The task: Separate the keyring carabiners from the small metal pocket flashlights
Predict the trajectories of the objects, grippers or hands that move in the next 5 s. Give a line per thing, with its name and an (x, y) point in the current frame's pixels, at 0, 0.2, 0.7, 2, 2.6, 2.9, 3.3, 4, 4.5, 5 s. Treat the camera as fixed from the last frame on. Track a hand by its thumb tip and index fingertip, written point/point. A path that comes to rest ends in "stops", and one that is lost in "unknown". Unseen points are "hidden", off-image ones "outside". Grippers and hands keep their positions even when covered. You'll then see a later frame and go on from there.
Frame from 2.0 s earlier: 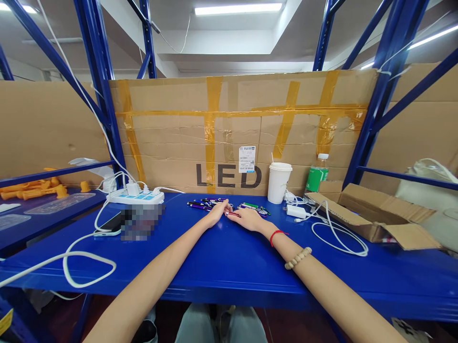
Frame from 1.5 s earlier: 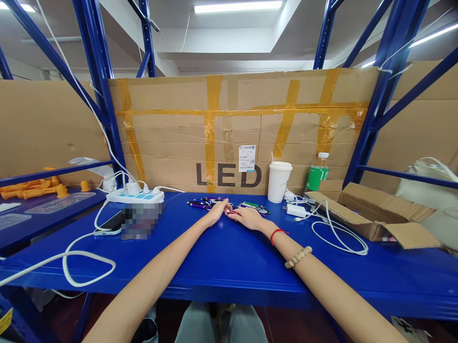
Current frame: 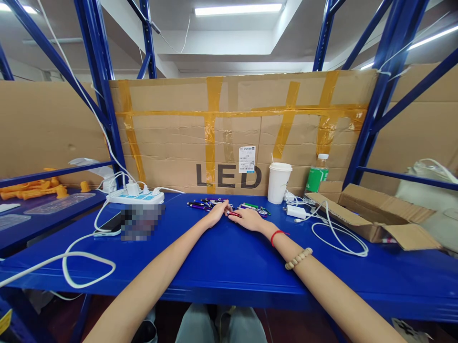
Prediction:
purple pocket flashlight: (198, 206) (198, 206) (198, 206) (198, 206) (198, 206) (198, 206) (191, 205) (231, 211) stops
left hand: (229, 199)/(232, 212) (229, 199)/(231, 212) (229, 199)/(232, 211) (229, 199)/(231, 212) (227, 200)/(230, 212) (207, 204)/(208, 200) (201, 205)/(204, 203) (234, 212)/(233, 215) (229, 205)/(223, 216) (229, 201)/(225, 215)
right hand: (228, 216)/(232, 222) (228, 215)/(232, 221) (229, 216)/(233, 221) (228, 216)/(233, 223) (231, 212)/(234, 222) (232, 216)/(236, 217) (239, 214)/(241, 212) (232, 217)/(231, 216) (232, 216)/(231, 215) (227, 214)/(228, 217)

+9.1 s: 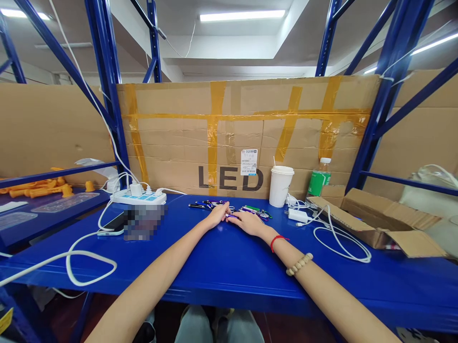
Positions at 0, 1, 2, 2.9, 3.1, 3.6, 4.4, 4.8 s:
black pocket flashlight: (198, 206) (198, 206) (198, 206) (198, 206) (193, 206) (233, 210) (230, 213) (234, 210)
left hand: (229, 201)/(231, 215) (230, 201)/(231, 216) (230, 201)/(231, 215) (207, 209)/(207, 203) (206, 208)/(208, 204) (227, 212)/(232, 212) (235, 217)/(225, 215) (235, 210)/(227, 215)
right hand: (228, 218)/(228, 220) (227, 220)/(228, 221) (229, 219)/(228, 220) (239, 216)/(241, 214) (243, 216)/(242, 213) (238, 215)/(236, 212) (235, 217)/(234, 216) (238, 213)/(235, 209)

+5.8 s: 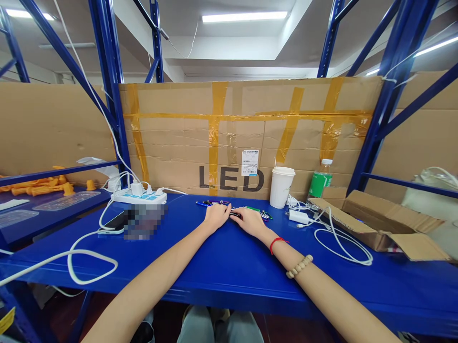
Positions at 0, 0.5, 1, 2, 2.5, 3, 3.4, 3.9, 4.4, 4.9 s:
left hand: (231, 204)/(228, 214) (229, 203)/(226, 216) (231, 205)/(228, 218) (231, 205)/(230, 218) (230, 203)/(228, 217) (222, 197)/(225, 215) stops

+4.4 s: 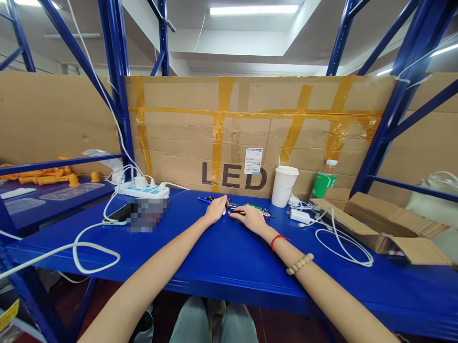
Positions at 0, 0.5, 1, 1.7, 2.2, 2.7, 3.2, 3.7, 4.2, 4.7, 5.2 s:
dark pocket flashlight: hidden hidden hidden hidden hidden hidden (229, 202) (227, 204) (230, 207) (233, 212) (233, 208)
left hand: (226, 194)/(229, 207) (228, 196)/(230, 210) (227, 195)/(229, 211) (223, 194)/(224, 204) (216, 203)/(211, 200) (219, 202)/(218, 202) (225, 201)/(233, 200) (218, 200)/(226, 202) (220, 206)/(226, 210) (224, 208)/(228, 213) (228, 201)/(229, 208)
right hand: (230, 213)/(232, 213) (231, 212)/(231, 211) (231, 212)/(232, 211) (231, 214)/(233, 214) (240, 214)/(242, 213) (248, 212)/(243, 209) (244, 212)/(238, 209) (235, 215)/(230, 208) (239, 215)/(233, 219) (231, 216)/(230, 214) (236, 210)/(232, 208)

